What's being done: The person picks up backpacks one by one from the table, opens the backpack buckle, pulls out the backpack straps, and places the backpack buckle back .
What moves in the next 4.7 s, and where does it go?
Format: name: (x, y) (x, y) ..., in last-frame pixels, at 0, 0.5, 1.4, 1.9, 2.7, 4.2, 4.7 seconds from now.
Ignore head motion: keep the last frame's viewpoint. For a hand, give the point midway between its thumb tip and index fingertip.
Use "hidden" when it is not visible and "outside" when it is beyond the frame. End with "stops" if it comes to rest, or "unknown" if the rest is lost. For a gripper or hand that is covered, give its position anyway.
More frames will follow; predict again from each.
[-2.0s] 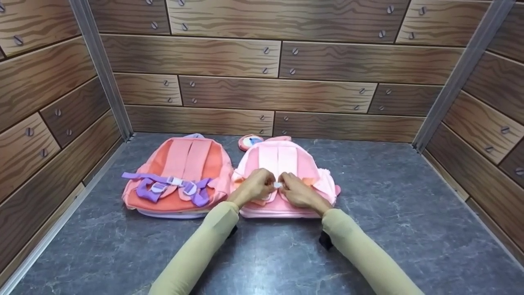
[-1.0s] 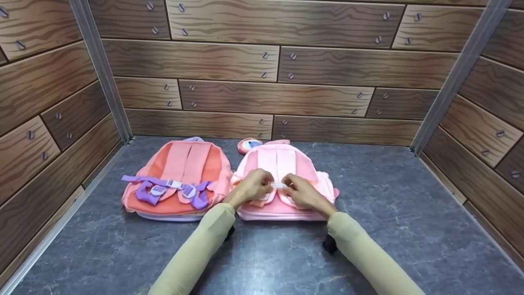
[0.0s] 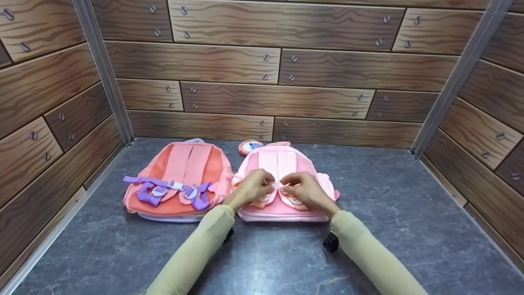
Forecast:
right hand: (289, 189) (282, 190) (280, 191) stops

